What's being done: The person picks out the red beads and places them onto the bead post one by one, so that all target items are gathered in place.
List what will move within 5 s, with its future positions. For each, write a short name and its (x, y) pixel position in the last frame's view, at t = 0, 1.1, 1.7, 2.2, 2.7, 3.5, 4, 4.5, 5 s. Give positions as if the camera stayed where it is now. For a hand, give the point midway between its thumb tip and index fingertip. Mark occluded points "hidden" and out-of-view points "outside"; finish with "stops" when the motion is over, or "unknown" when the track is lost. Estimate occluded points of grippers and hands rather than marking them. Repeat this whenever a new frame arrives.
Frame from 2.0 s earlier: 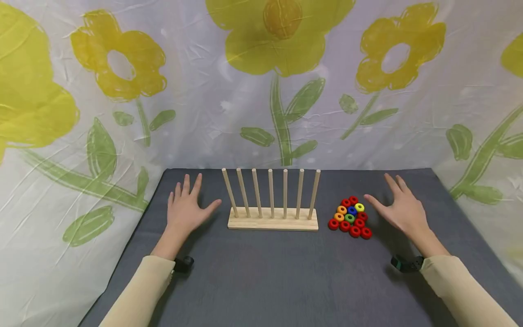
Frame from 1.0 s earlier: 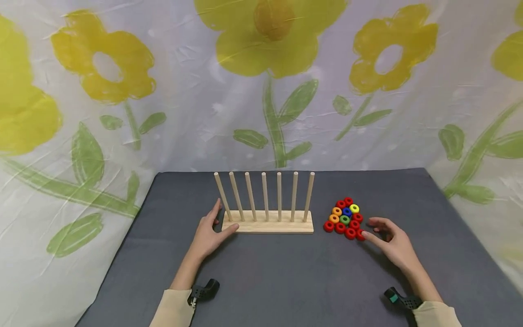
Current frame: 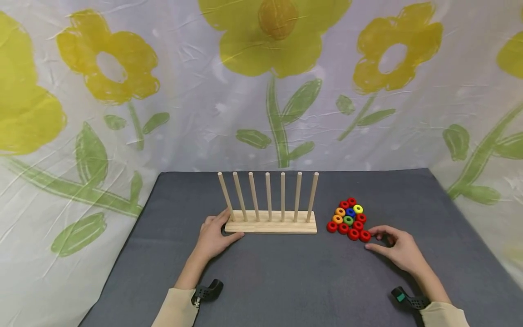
red ring bead: (364, 235) (366, 233) (370, 229) (369, 224) (367, 218) (359, 204) (353, 197) (352, 189) (348, 185)
right hand: (358, 237) (357, 233) (361, 228) (359, 223) (356, 219) (350, 204) (344, 198) (343, 190) (341, 186)

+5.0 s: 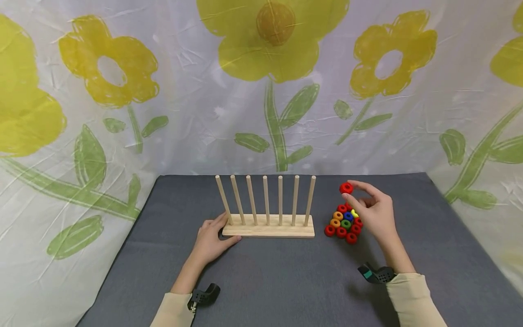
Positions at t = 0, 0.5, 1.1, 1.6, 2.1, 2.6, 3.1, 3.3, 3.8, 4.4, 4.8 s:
red ring bead: (346, 189) (337, 184) (328, 176) (320, 173) (314, 176) (313, 177) stops
right hand: (338, 189) (329, 185) (320, 178) (312, 175) (306, 177) stops

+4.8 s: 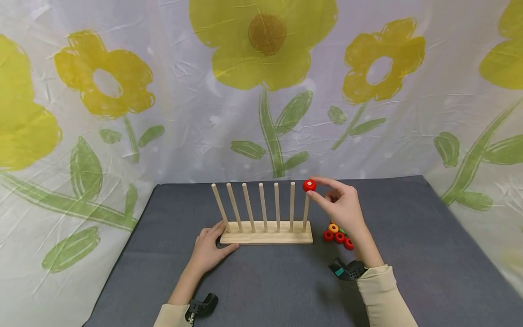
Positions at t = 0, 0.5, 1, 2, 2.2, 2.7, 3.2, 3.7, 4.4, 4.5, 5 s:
red ring bead: (309, 185) (309, 186) (308, 185) (308, 190) (304, 229) stops
right hand: (302, 187) (302, 187) (302, 187) (300, 188) (299, 189) (299, 190) (312, 192) (340, 206) (357, 224) (357, 224) (353, 227)

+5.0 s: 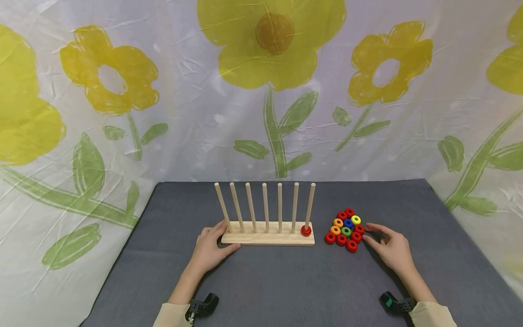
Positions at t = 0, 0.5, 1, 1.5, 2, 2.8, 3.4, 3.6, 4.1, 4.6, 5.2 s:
red ring bead: (360, 229) (360, 229) (359, 230) (358, 232) (360, 232) (362, 230) (367, 223) (366, 221) (360, 215) (359, 213) (355, 209)
right hand: (356, 229) (353, 230) (352, 231) (350, 232) (351, 233) (352, 230) (357, 224) (357, 222) (351, 216) (350, 214) (346, 211)

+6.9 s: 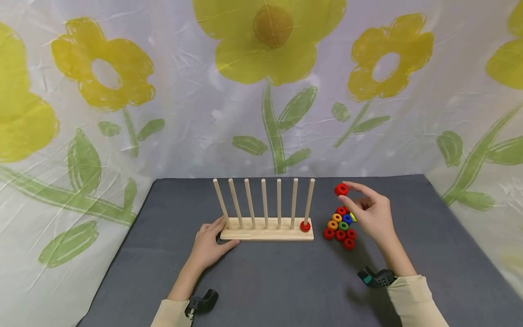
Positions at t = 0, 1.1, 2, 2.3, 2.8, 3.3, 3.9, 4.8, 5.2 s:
red ring bead: (342, 190) (336, 183) (328, 180) (327, 179) (321, 177) (318, 176) (311, 180) stops
right hand: (334, 192) (328, 184) (321, 181) (320, 180) (314, 178) (311, 178) (305, 182) stops

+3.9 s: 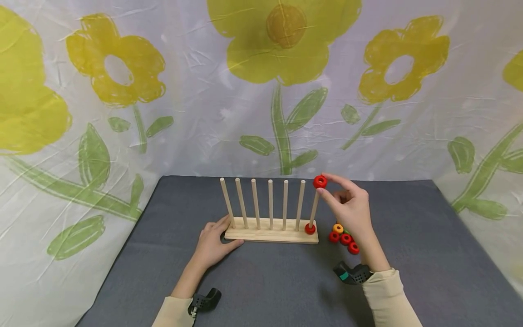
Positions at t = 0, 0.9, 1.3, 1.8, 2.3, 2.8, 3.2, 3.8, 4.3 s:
red ring bead: (320, 182) (320, 186) (320, 185) (320, 186) (320, 186) (319, 186) (316, 205) (311, 225) (311, 225)

